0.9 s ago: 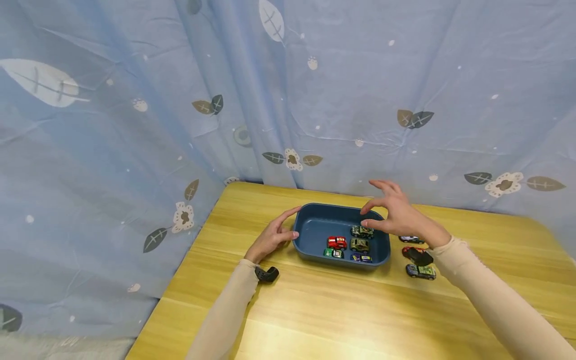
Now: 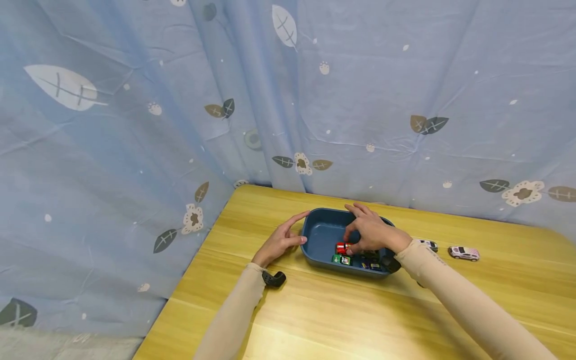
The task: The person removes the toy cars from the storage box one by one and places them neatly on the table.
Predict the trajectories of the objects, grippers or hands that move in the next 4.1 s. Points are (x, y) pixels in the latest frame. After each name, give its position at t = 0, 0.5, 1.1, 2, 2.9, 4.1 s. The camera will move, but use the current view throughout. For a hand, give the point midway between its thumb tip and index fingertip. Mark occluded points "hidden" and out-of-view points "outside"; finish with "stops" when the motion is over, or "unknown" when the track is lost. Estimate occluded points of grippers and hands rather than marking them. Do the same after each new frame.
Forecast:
small red toy car: (344, 249) (343, 249) (345, 244) (401, 228) (469, 264) (468, 274)
right hand: (344, 249) (343, 251) (343, 246) (398, 231) (470, 266) (470, 276)

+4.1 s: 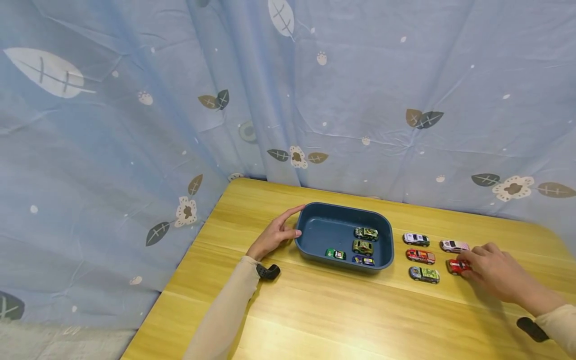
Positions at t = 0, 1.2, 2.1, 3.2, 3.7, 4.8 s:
bright green toy car: (336, 254) (336, 254) (336, 254) (333, 254) (334, 254) (368, 237)
right hand: (460, 269) (450, 263) (366, 234) (335, 257) (337, 257) (369, 241)

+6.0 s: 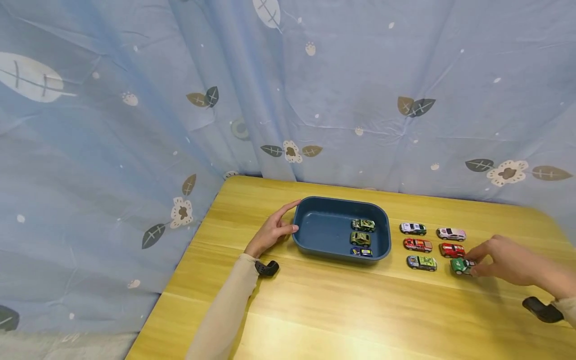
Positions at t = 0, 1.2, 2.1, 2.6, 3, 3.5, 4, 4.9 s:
camouflage toy car: (363, 224) (363, 224) (363, 224) (363, 224) (363, 224) (363, 224) (362, 221) (432, 195)
right hand: (466, 267) (461, 271) (421, 233) (372, 223) (363, 226) (362, 228) (362, 222) (432, 195)

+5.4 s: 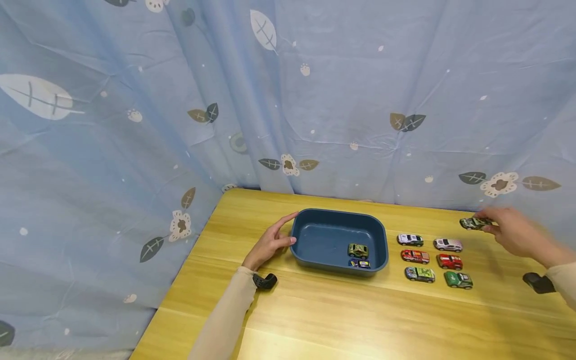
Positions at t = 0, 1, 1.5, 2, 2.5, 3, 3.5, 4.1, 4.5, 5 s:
camouflage toy car: (474, 223) (483, 248) stops
right hand: (477, 224) (489, 248) (486, 247) (489, 247) (466, 221) (382, 228) (354, 249) (355, 253) (358, 254) (356, 248)

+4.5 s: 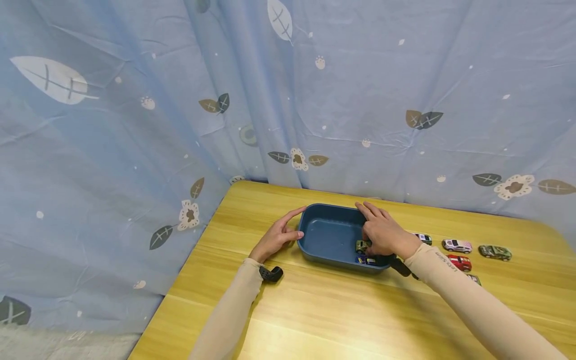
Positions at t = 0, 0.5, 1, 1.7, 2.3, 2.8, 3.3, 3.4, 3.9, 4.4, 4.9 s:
olive green toy car: (363, 246) (364, 239) (383, 235) (439, 246) (500, 261) (505, 270) stops
right hand: (366, 251) (364, 245) (381, 238) (437, 250) (500, 267) (506, 275) (501, 273) (502, 274) (500, 270) (482, 239) (420, 237)

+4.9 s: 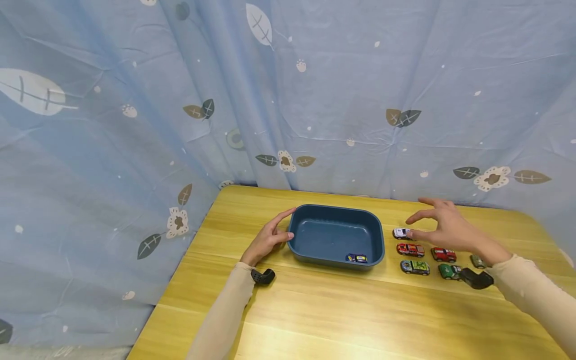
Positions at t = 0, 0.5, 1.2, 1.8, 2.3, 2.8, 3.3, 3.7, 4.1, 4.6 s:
blue toy car: (356, 258) (356, 258) (355, 257) (357, 257) (363, 244) (416, 231) (483, 242) (506, 264) (504, 270) (489, 276)
right hand: (405, 232) (359, 252) (354, 259) (357, 258) (361, 247) (415, 233) (486, 246) (507, 266) (498, 272) (492, 278)

